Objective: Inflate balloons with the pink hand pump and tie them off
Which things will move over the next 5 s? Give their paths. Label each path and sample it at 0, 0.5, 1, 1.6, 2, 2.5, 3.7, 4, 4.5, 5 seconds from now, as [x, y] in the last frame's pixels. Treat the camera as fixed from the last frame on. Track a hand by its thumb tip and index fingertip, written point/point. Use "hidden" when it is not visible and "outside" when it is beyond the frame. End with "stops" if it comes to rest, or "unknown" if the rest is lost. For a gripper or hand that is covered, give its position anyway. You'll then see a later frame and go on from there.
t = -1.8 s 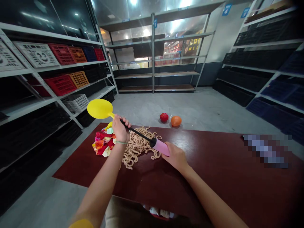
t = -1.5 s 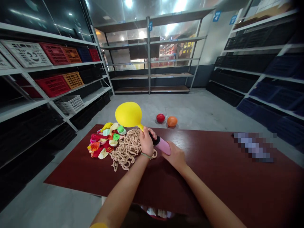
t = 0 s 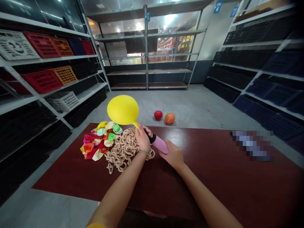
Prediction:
yellow balloon: [123, 110] [95, 109] [106, 107] [119, 110] [87, 100] [108, 116] [105, 112] [108, 116] [110, 112] [80, 121]
left hand: [140, 123]/[144, 128] [116, 113]/[121, 118] [127, 117]/[132, 123] [137, 124]/[142, 130] [111, 110]/[116, 115] [131, 124]/[135, 129] [134, 120]/[135, 125] [136, 126]/[138, 131] [142, 119]/[143, 125] [113, 111]/[115, 118]

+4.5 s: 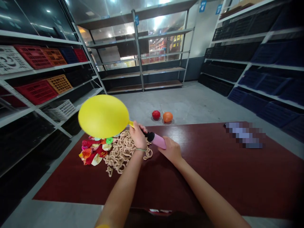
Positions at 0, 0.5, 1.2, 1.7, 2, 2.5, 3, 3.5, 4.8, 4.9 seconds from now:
yellow balloon: [104, 117] [74, 128] [78, 123] [132, 106] [80, 121] [121, 109] [94, 143] [92, 147] [90, 145] [89, 147]
pink hand pump: [157, 140] [153, 142] [154, 142] [155, 141] [155, 140] [155, 141] [152, 144] [162, 139] [161, 138] [158, 140]
left hand: [135, 120]/[138, 126] [106, 116]/[109, 122] [111, 115]/[115, 122] [137, 124]/[139, 129] [113, 111]/[118, 117] [131, 126]/[134, 131] [128, 131]/[132, 136] [122, 131]/[127, 135] stops
right hand: [161, 146]/[162, 139] [159, 147]/[159, 141] [160, 147]/[160, 140] [162, 146]/[162, 140] [161, 146]/[161, 140] [163, 146]/[162, 139] [160, 146]/[160, 139] [170, 141]/[170, 133] [169, 141]/[167, 133] [165, 143]/[163, 135]

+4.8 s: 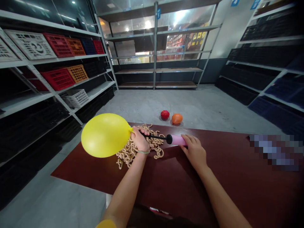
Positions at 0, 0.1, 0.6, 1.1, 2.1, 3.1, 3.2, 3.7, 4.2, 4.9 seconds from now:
yellow balloon: [106, 135] [106, 137] [102, 133] [112, 137] [111, 141] [115, 131] [114, 132] [111, 132] [104, 129] [111, 136]
pink hand pump: [176, 139] [172, 141] [176, 140] [168, 140] [178, 140] [166, 142] [170, 140] [167, 143] [179, 140] [178, 141]
left hand: [136, 125]/[139, 130] [136, 126]/[140, 132] [137, 125]/[142, 131] [142, 127]/[147, 133] [138, 125]/[142, 131] [143, 126]/[147, 131] [141, 125]/[146, 131] [142, 127]/[147, 133] [138, 125]/[142, 130] [138, 126]/[142, 130]
right hand: [183, 144]/[182, 135] [178, 145]/[177, 137] [183, 143]/[183, 135] [175, 145]/[174, 137] [185, 144]/[185, 135] [174, 147]/[171, 138] [180, 145]/[177, 136] [175, 148]/[173, 137] [187, 144]/[185, 135] [187, 145]/[184, 135]

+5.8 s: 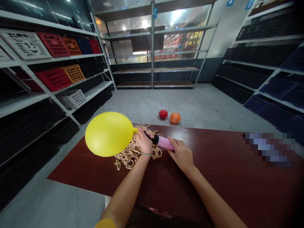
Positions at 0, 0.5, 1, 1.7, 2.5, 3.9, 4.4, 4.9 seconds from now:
yellow balloon: [109, 134] [101, 136] [106, 139] [108, 136] [108, 132] [130, 103] [150, 117] [157, 120]
pink hand pump: [163, 142] [170, 140] [172, 139] [171, 139] [170, 144] [158, 156] [153, 153] [148, 154]
left hand: [139, 127]/[144, 132] [133, 125]/[138, 130] [134, 125]/[139, 129] [132, 126]/[138, 129] [136, 122]/[141, 126] [139, 126]/[141, 134] [148, 137]/[147, 145] [150, 140]/[150, 144]
right hand: [171, 147]/[169, 137] [178, 145]/[176, 135] [180, 144]/[177, 134] [178, 144]/[175, 134] [169, 148]/[169, 137] [167, 157]/[163, 148] [165, 155]/[160, 146] [154, 139]/[144, 136]

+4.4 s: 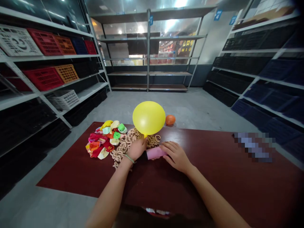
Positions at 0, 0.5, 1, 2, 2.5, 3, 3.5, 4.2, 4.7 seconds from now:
yellow balloon: [149, 118] [156, 121] [159, 122] [147, 118] [148, 118] [155, 123] [156, 121] [148, 120] [145, 119]
beige curved balloon clip: hidden hidden hidden hidden [151, 132] [151, 122] [138, 127] [142, 128] [142, 132]
left hand: [147, 138]/[146, 146] [149, 141]/[148, 145] [148, 137]/[146, 144] [140, 133]/[139, 135] [140, 132]/[140, 134] [145, 135]/[145, 137] [144, 135]/[142, 135] [139, 132]/[140, 134] [138, 131]/[138, 134]
right hand: [164, 156]/[159, 147] [154, 139]/[144, 137] [154, 135]/[150, 135] [146, 143]/[148, 143] [153, 132]/[153, 132] [153, 120]/[154, 119] [142, 123]/[142, 126] [147, 127]/[144, 126] [144, 134]/[144, 132]

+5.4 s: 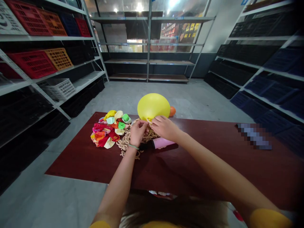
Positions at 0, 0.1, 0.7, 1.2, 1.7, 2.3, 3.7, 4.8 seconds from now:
yellow balloon: [153, 108] [156, 109] [148, 108] [153, 111] [155, 112] [159, 112] [158, 113] [164, 114]
beige curved balloon clip: [149, 123] [150, 123] [155, 121] [157, 126] [156, 127] [155, 128] [160, 136] [160, 136]
left hand: [148, 122]/[147, 124] [148, 122]/[146, 123] [153, 126]/[155, 123] [157, 128]/[156, 130] [157, 131]/[155, 134] [155, 127]/[157, 133] [159, 136]/[159, 134] [159, 134]/[160, 133]
right hand: [153, 128]/[151, 128] [153, 130]/[152, 130] [160, 122]/[158, 123] [158, 121]/[160, 125] [151, 126]/[158, 130] [162, 123]/[160, 125] [165, 135]/[164, 137] [164, 134]/[163, 134]

